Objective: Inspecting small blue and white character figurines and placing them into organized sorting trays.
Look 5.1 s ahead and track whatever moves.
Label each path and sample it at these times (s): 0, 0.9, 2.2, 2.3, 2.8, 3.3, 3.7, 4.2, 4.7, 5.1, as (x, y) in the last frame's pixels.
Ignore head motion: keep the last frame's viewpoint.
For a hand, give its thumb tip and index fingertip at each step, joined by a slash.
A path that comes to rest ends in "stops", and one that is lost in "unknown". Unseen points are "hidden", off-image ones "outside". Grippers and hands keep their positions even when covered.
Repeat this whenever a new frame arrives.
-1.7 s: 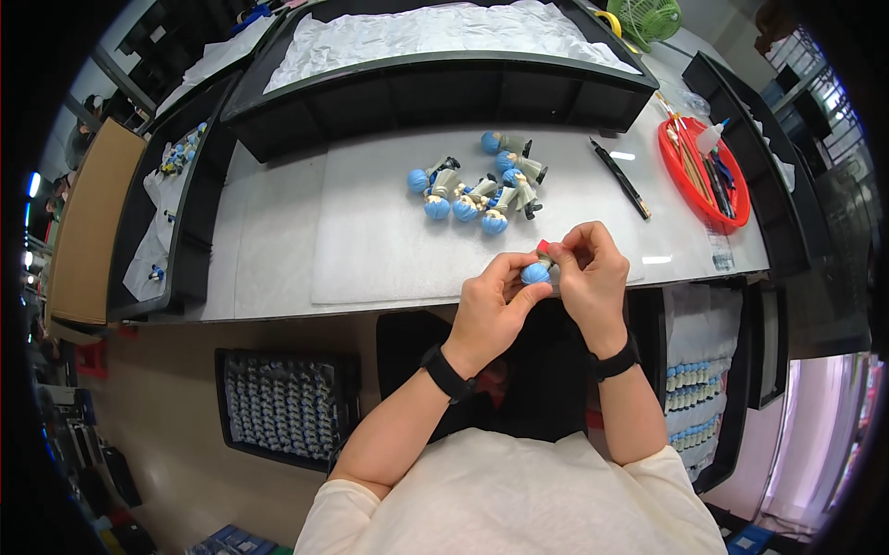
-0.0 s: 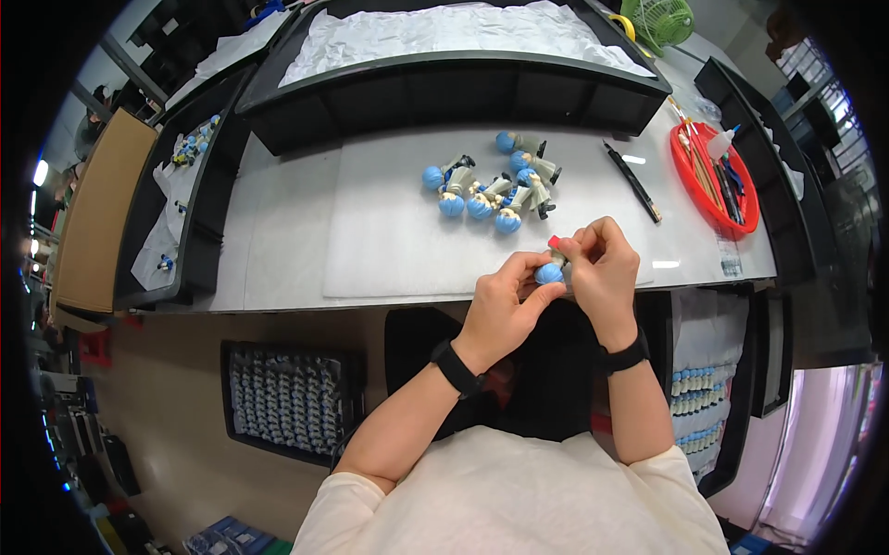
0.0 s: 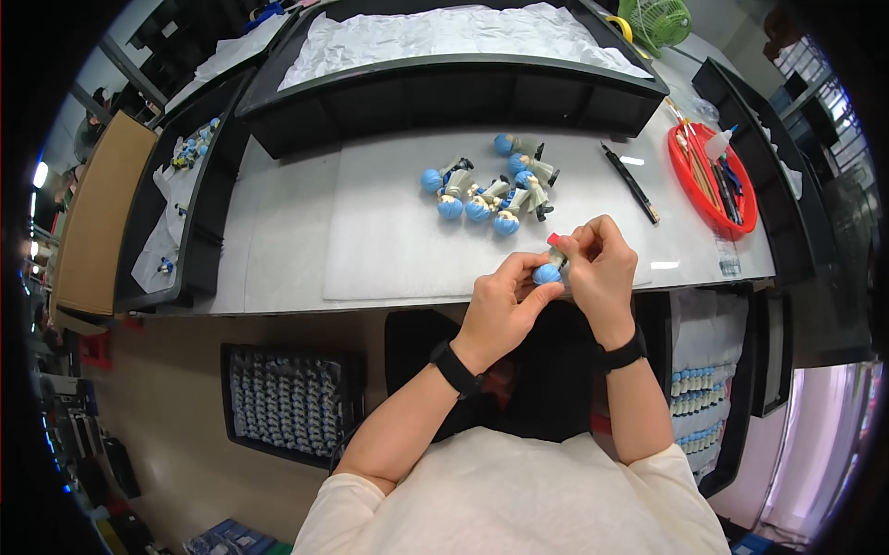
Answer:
blue-haired figurine: (553, 269) (550, 273) (549, 267) (551, 276) (555, 266) (542, 277) (547, 299) (735, 357) hidden hidden
small red eraser block: (554, 240) (552, 247) (551, 232) (548, 250) (582, 230) stops
left hand: (556, 290)/(550, 262) (555, 289)/(546, 265) (553, 287)/(545, 263) (554, 290)/(546, 267) (550, 294)/(548, 262) (523, 297)/(524, 250) (526, 317)/(533, 286) (502, 281)/(510, 268) (520, 294)/(523, 278) (535, 291)/(542, 276)
right hand: (567, 238)/(585, 244) (563, 248)/(586, 265) (564, 229)/(590, 246) (561, 248)/(589, 264) (597, 223)/(613, 220) (570, 286)/(565, 261) (559, 319)/(571, 299) (730, 361)/(737, 360) (706, 395)/(710, 396) (728, 359)/(737, 366)

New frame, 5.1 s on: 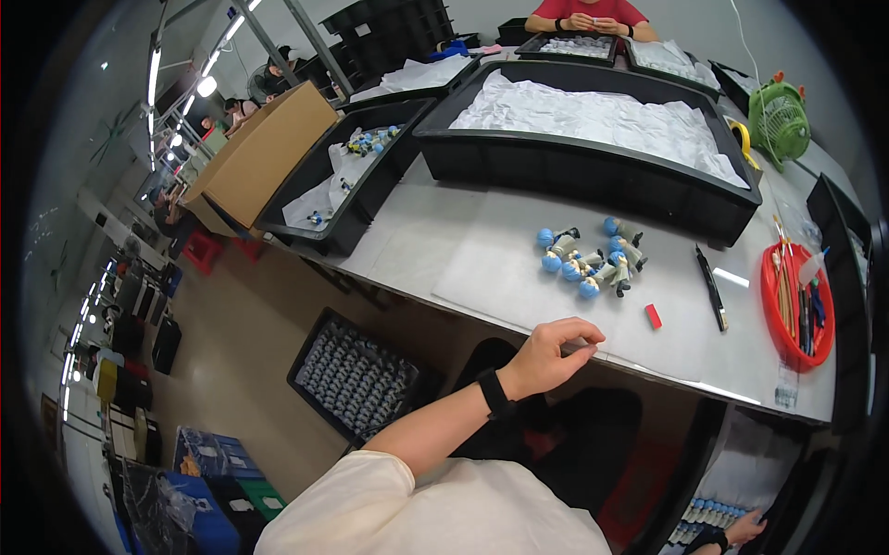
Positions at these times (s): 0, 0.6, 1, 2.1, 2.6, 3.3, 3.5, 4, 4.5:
blue-haired figurine: (557, 236) (551, 224) (559, 286) (566, 291) (562, 296) (688, 342) (786, 449) (740, 528) hidden
left hand: (591, 350)/(601, 340) (546, 234)/(550, 218) (536, 265)/(552, 262) (544, 285)/(556, 270) (546, 298)/(548, 265) (517, 281)/(523, 262) (514, 279)/(521, 260) (507, 269)/(515, 251) (548, 287)/(552, 275)
right hand: (761, 508)/(765, 519) (629, 384)/(636, 369) (587, 312)/(587, 292) (568, 323)/(591, 282) (563, 322)/(585, 284) (692, 352)/(705, 338) (785, 452)/(790, 449) (737, 525)/(739, 530) (760, 519)/(764, 524)

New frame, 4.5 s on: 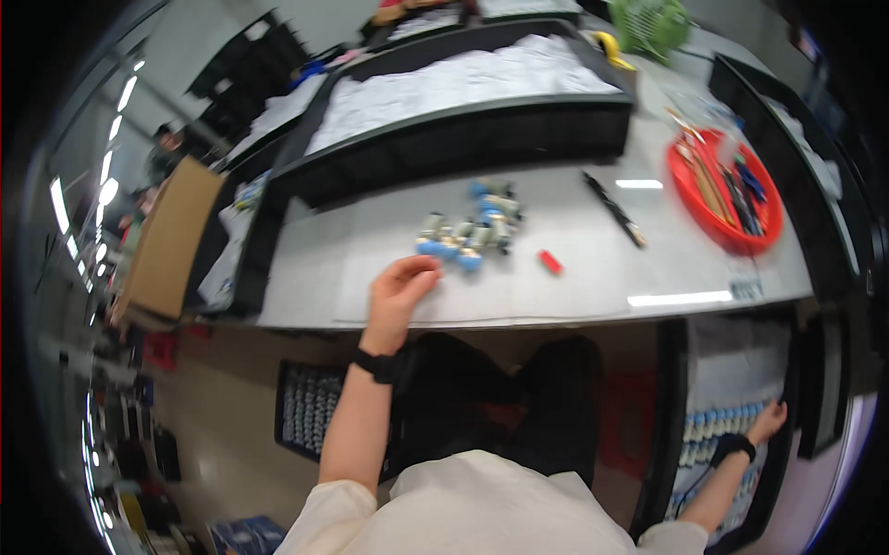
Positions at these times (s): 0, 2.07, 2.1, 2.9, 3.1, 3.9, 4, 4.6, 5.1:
blue-haired figurine: (429, 236) (441, 277) (441, 277) (430, 285) (474, 286) (760, 412) (758, 409) hidden hidden
left hand: (431, 276)/(432, 261) (414, 291)/(413, 263) (413, 291)/(414, 263) (408, 293)/(407, 271) (385, 279)/(392, 268) (363, 274)/(370, 257) (362, 274)/(368, 257) (371, 270)/(377, 256) (372, 272)/(379, 258)
right hand: (776, 400)/(783, 404) (449, 299)/(453, 259) (449, 299)/(453, 259) (438, 296)/(441, 277) (493, 295)/(487, 273) (761, 415)/(766, 414) (758, 411)/(762, 411) (713, 428)/(712, 420) (688, 444)/(688, 427)

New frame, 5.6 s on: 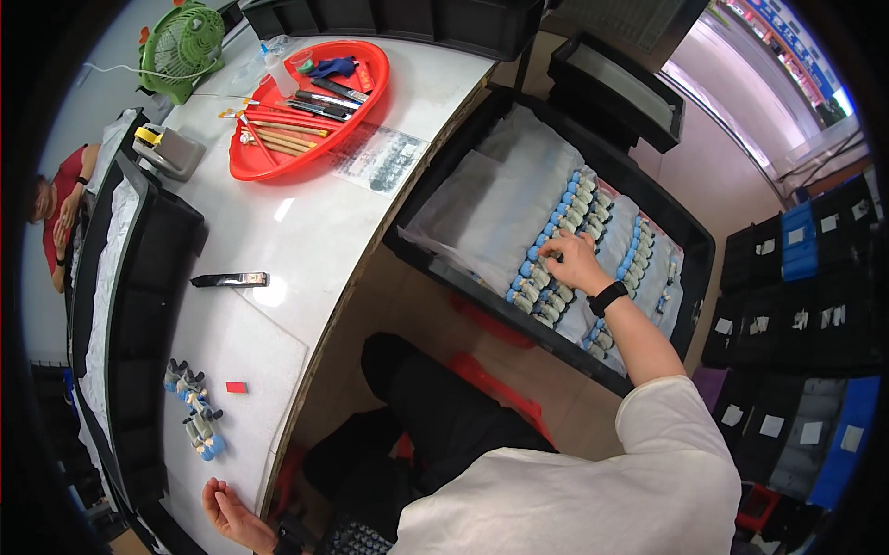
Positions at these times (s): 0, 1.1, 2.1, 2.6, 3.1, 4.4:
blue-haired figurine: (197, 440) (197, 440) hidden hidden hidden (205, 496)
left hand: (215, 495)/(205, 482) (216, 498)/(207, 486) (230, 477)/(207, 460) unknown
right hand: (552, 262)/(544, 257) (566, 194)/(569, 187) (245, 437)/(238, 431) (245, 441)/(243, 426) (248, 445)/(247, 432) (236, 445)/(228, 429)

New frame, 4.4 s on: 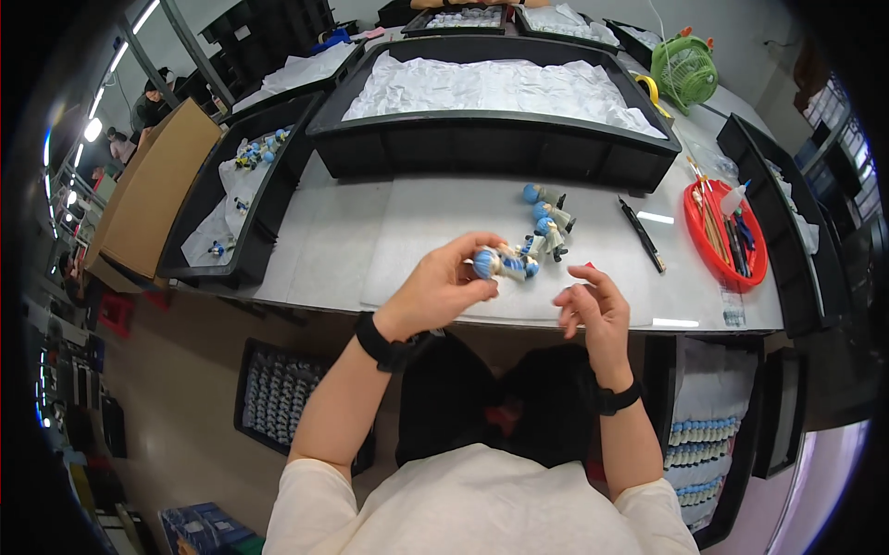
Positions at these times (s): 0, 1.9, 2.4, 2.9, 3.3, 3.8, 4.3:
blue-haired figurine: (504, 264) (576, 325) (745, 429) (732, 431) (731, 430) hidden hidden
white liner sheet: (711, 377) (711, 377) (711, 377) (711, 377) (711, 377) (722, 377) (715, 413)
left hand: (496, 286)/(503, 251) (517, 315)/(528, 292) (448, 267)/(448, 251) (439, 265)/(439, 252) (442, 269)/(445, 256) (452, 274)/(457, 264) (465, 275)/(468, 265)
right hand: (572, 291)/(565, 275) (601, 338)/(608, 320) (741, 432)/(746, 433) (730, 434)/(735, 432) (728, 432)/(734, 428) (670, 345)/(676, 339) (711, 450)/(713, 449)

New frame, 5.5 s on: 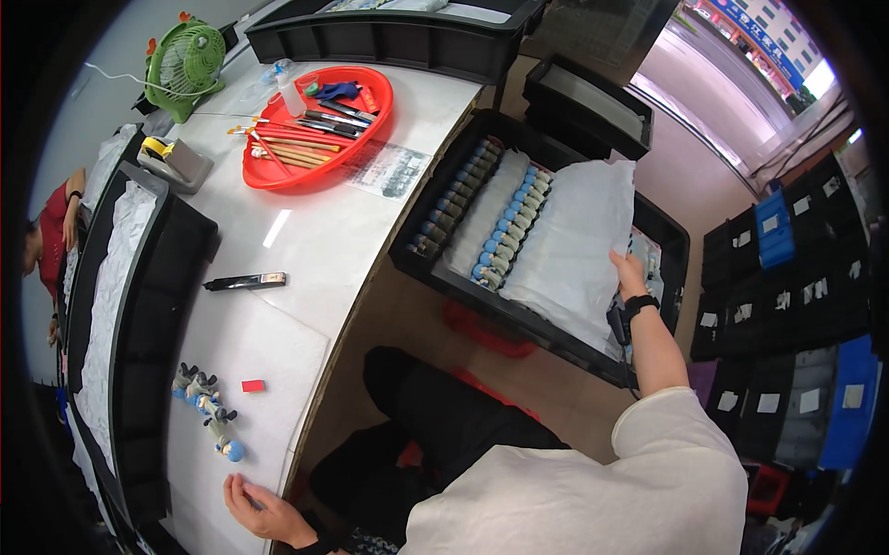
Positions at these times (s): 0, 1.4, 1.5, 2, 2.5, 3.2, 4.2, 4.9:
blue-haired figurine: (226, 438) (226, 438) (226, 438) (226, 438) (226, 438) (226, 438) (226, 438) (229, 468)
white liner sheet: (576, 243) (565, 249) (566, 250) (565, 249) (565, 248) (563, 256) (504, 385) (504, 385)
right hand: (611, 251)/(608, 251) (567, 330)/(556, 318) (566, 334)/(553, 322) (535, 311)/(534, 305) (543, 300)/(537, 297) (575, 214)/(570, 224) (492, 246)/(483, 229) (248, 466)/(226, 475)

